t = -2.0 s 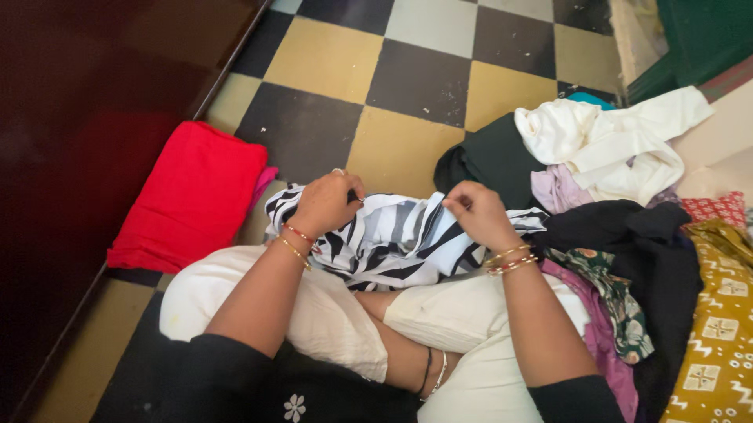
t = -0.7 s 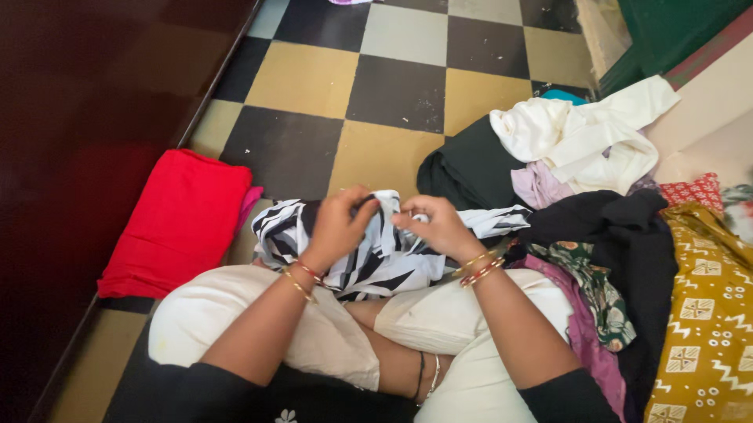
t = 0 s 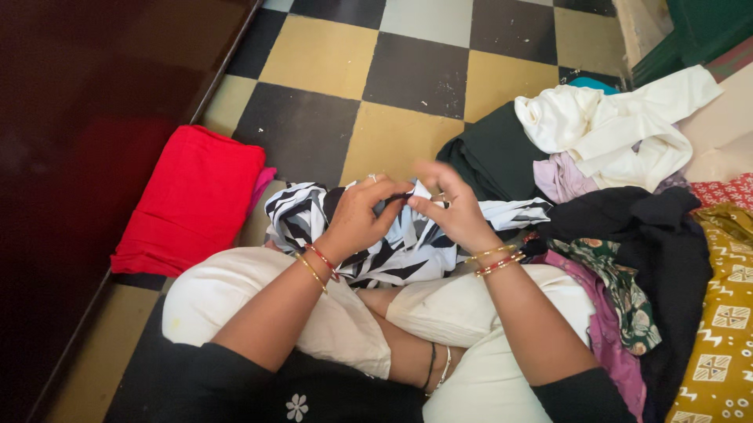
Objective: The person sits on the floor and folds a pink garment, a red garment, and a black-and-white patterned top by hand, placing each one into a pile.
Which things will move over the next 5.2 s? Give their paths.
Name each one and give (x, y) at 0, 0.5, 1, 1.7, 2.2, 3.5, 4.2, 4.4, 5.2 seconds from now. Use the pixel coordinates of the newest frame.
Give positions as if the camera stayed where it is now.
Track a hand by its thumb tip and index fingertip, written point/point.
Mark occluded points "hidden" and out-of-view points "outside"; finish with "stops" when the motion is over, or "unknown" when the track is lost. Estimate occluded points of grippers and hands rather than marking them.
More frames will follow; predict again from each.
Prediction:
black-and-white patterned top: (394, 241) (421, 230) (401, 223) (393, 234) (399, 232) (385, 236) (390, 235) (387, 238) (397, 234)
left hand: (400, 203)/(407, 191) (357, 246)/(349, 228) (314, 193)/(303, 175) (257, 214)/(251, 206) (266, 178)/(259, 184) (275, 147)/(273, 149) (323, 149)/(324, 151) (370, 190)/(369, 186) (373, 198)/(382, 183)
right hand: (410, 203)/(413, 183) (539, 150)/(541, 147) (508, 172)/(515, 161) (501, 201)/(500, 195) (508, 192)/(508, 183) (480, 178)/(479, 173) (483, 199)/(477, 193) (476, 196)/(470, 190) (490, 193)/(491, 188)

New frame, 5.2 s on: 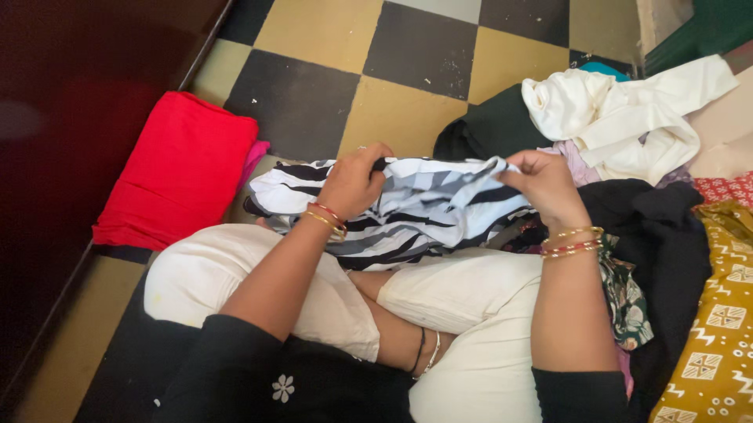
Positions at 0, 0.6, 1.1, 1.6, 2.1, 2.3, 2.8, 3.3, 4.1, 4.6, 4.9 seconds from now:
black-and-white patterned top: (400, 211) (391, 213) (396, 215) (402, 207) (401, 205) (400, 215) (394, 223) (388, 206) (474, 178) (457, 188) (406, 150)
left hand: (378, 172)/(389, 157) (394, 173)/(392, 172) (415, 181)/(409, 169) (370, 153)/(371, 146) (403, 154)/(399, 160) (408, 161)/(416, 164) (394, 183)/(390, 142) (388, 115)/(387, 105) outside outside outside
right hand: (498, 176)/(499, 171) (475, 173)/(474, 165) (443, 174)/(445, 179) (480, 199)/(479, 188) (441, 158)/(454, 177) (426, 170)/(436, 176) (416, 193)/(421, 195) (450, 224)/(455, 210) (492, 261)/(485, 236) (414, 233)/(447, 208) (492, 194)/(505, 184)

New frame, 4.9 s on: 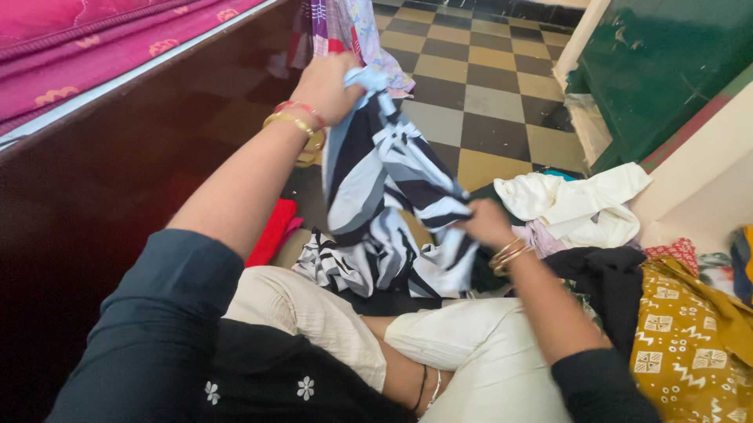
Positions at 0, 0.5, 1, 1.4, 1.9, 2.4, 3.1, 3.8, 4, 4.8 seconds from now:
black-and-white patterned top: (388, 188) (445, 91) (411, 112) (403, 168) (379, 190) (316, 214) (303, 218) (298, 206) (296, 203) (292, 188)
left hand: (363, 87)/(353, 72) (352, 21)/(344, 11) (344, 52)/(335, 40) (331, 103)/(325, 103) (393, 155)/(386, 114) (232, 147)/(224, 147) (196, 156)/(198, 160) (148, 171)/(149, 168) (158, 172)/(157, 169) (154, 172)/(170, 160)
right hand: (454, 226)/(464, 220) (558, 106)/(561, 97) (596, 113)/(590, 101) (531, 164)/(531, 157) (398, 110)/(404, 94) (366, 259)/(366, 255) (354, 240)/(355, 231) (361, 229)/(364, 222) (322, 264)/(326, 240) (402, 254)/(411, 233)

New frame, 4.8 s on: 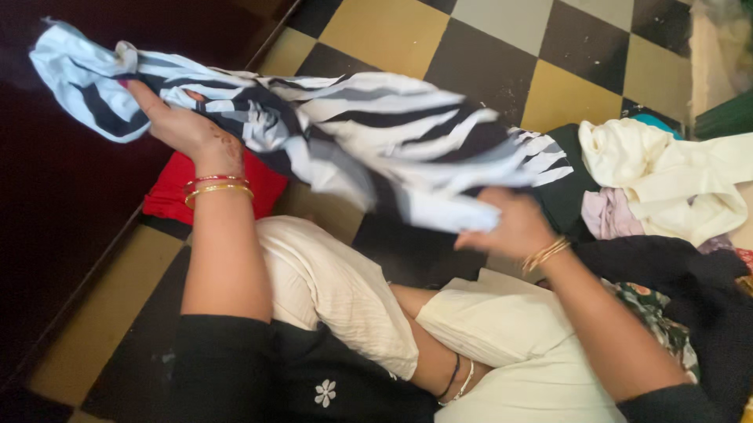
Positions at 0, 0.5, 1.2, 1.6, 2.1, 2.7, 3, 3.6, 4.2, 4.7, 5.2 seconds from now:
black-and-white patterned top: (341, 135) (334, 180) (435, 123) (401, 188) (390, 181) (382, 182) (384, 184) (384, 181) (384, 171) (383, 182) (385, 194)
left hand: (133, 86)/(159, 64) (111, 90)/(117, 78) (184, 48)/(204, 28) (185, 72)/(197, 73) (185, 66)/(199, 60) (195, 60)/(218, 56) (206, 65)/(228, 62) (200, 63)/(223, 63) (200, 66)/(218, 58) (206, 64)/(221, 56) (195, 61)/(212, 61)
right hand: (470, 243)/(485, 215) (467, 227)/(472, 217) (632, 246)/(634, 240) (535, 273)/(536, 267) (457, 178)/(459, 175) (425, 157)/(425, 155) (413, 159)/(417, 145) (443, 148)/(443, 146) (467, 151)/(470, 154) (455, 168)/(459, 137) (429, 219)/(432, 200)

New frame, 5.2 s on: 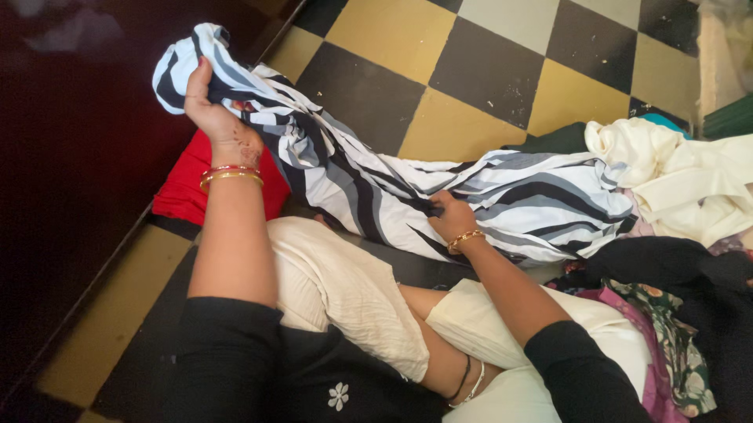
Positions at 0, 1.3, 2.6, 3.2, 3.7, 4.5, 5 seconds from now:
black-and-white patterned top: (388, 194) (403, 205) (425, 218) (426, 209) (475, 87) (437, 194) (428, 214)
left hand: (201, 59)/(217, 59) (276, 91)/(252, 106) (360, 176)/(361, 172) (351, 145)/(351, 140) (346, 69)/(344, 57) (308, 110)/(304, 114) (406, 180)/(401, 154)
right hand: (431, 219)/(434, 200) (527, 218)/(523, 215) (516, 232)/(515, 233) (509, 240)/(512, 235) (640, 125)/(645, 119) (484, 225)/(489, 217) (427, 233)/(430, 220)

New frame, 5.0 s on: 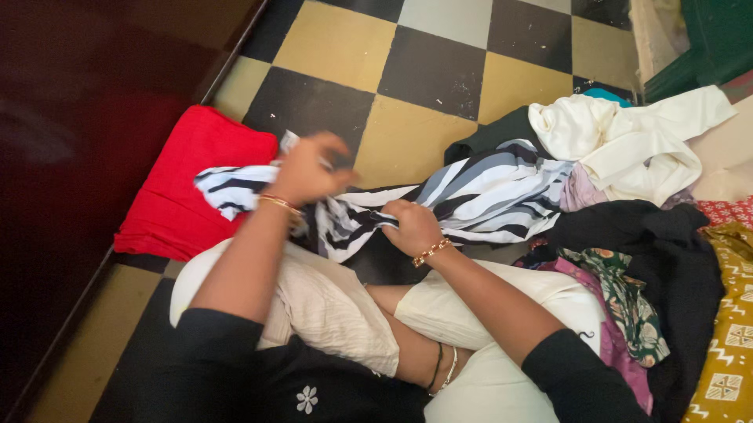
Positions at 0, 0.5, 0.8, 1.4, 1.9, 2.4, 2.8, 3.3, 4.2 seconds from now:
black-and-white patterned top: (382, 209) (399, 195) (391, 190) (375, 206) (363, 213) (363, 212) (378, 206) (378, 205) (371, 201)
left hand: (350, 180)/(342, 157) (356, 189)/(360, 177) (289, 170)/(294, 157) (283, 183)/(291, 168) (296, 184)/(300, 171) (300, 184)/(299, 174) (307, 179)/(305, 170) (280, 162)/(282, 152) (281, 163)/(283, 152)
right hand: (384, 228)/(385, 215) (432, 194)/(429, 187) (509, 181)/(507, 176) (419, 197)/(418, 195) (365, 203)/(384, 188) (362, 187)/(371, 174) (395, 177)/(401, 166) (518, 170)/(516, 168) (442, 198)/(439, 189)

